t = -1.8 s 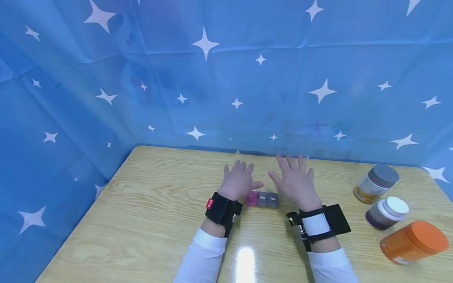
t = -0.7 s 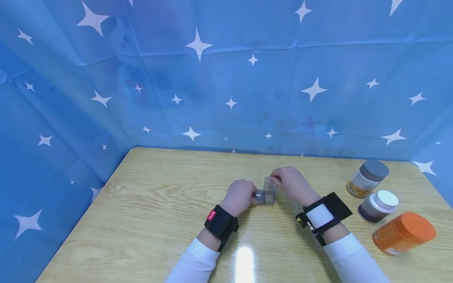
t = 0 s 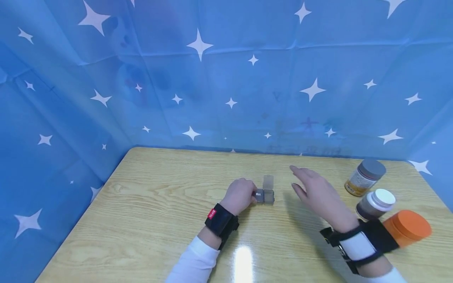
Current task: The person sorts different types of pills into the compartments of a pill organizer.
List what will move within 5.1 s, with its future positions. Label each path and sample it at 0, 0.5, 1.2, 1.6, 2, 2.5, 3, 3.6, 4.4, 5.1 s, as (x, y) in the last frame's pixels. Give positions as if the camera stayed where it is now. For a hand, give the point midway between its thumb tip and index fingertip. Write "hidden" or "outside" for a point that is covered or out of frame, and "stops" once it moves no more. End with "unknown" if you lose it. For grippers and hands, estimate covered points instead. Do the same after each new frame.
orange pill bottle: (395, 231) (359, 226) (312, 219) (258, 237) (258, 232) stops
orange bottle cap: (412, 225) (375, 219) (328, 212) (262, 223) (261, 221) (260, 220) stops
left hand: (255, 198) (248, 197) (234, 199) (240, 196) (266, 215) (270, 223) stops

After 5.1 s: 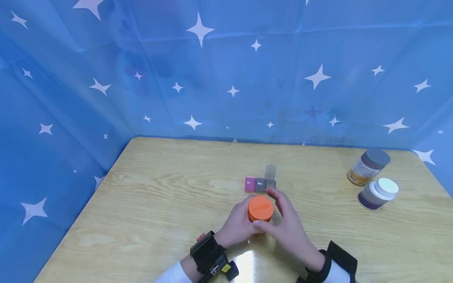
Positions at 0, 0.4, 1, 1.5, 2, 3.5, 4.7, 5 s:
orange pill bottle: (260, 219) (259, 218) (257, 218) (257, 216) (258, 218) (258, 218) (258, 209) (258, 210)
orange bottle cap: (260, 208) (260, 207) (258, 205) (258, 204) (259, 205) (259, 205) (377, 240) (379, 241)
right hand: (257, 204) (254, 206) (253, 202) (253, 204) (254, 200) (254, 199) (373, 240) (339, 225)

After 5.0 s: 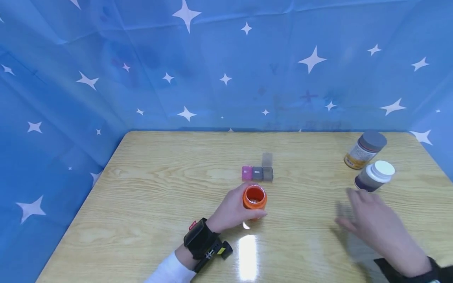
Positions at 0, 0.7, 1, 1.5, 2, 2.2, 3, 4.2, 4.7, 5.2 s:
orange pill bottle: (255, 200) (254, 201) (271, 181) (280, 167) (280, 168) (285, 164) (272, 202) stops
left hand: (261, 197) (249, 172) (249, 174) (250, 174) (250, 174) (250, 175) (250, 173) (282, 197) unknown
right hand: (335, 211) (248, 201) (264, 183) (281, 163) (281, 163) (283, 166) (266, 201) (287, 203) (378, 230) (365, 223)

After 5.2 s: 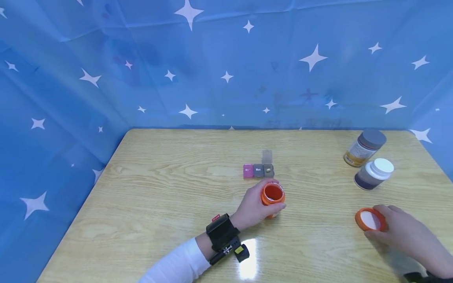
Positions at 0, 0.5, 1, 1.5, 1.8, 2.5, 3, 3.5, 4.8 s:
orange bottle cap: (370, 220) (298, 190) (279, 190) (274, 192) stops
right hand: (364, 220) (297, 192) (273, 193) (266, 194) (265, 190) (267, 187) (266, 178) (263, 189) (266, 188)

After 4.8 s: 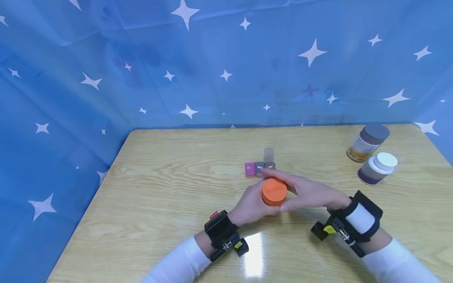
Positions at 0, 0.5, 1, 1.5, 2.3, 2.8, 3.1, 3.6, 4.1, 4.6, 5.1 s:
orange pill bottle: (273, 201) (273, 199) (273, 200) (272, 199) (419, 195) stops
orange bottle cap: (274, 190) (274, 190) (274, 190) (274, 187) (444, 187) (440, 187) stops
left hand: (281, 198) (280, 196) (281, 196) (279, 194) (270, 203) (256, 180) (255, 166) (254, 171) stops
right hand: (267, 186) (267, 191) (272, 199) (271, 196) (413, 193) (406, 169) (288, 156) (268, 162) (270, 175) (271, 175) (265, 172)

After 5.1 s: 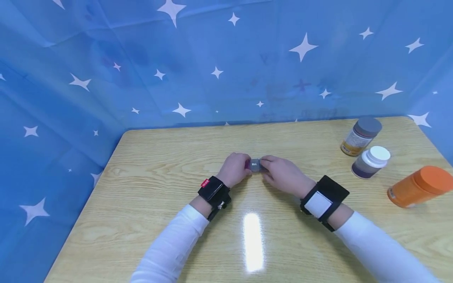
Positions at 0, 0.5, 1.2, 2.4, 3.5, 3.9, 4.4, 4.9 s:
dark pill bottle with white cap: (371, 162) (371, 162) (371, 162) (338, 164) (266, 191) stops
left hand: (250, 170) (250, 164) (250, 165) (235, 165) (275, 192) stops
right hand: (259, 169) (253, 168) (255, 147) (339, 156) (260, 187) stops

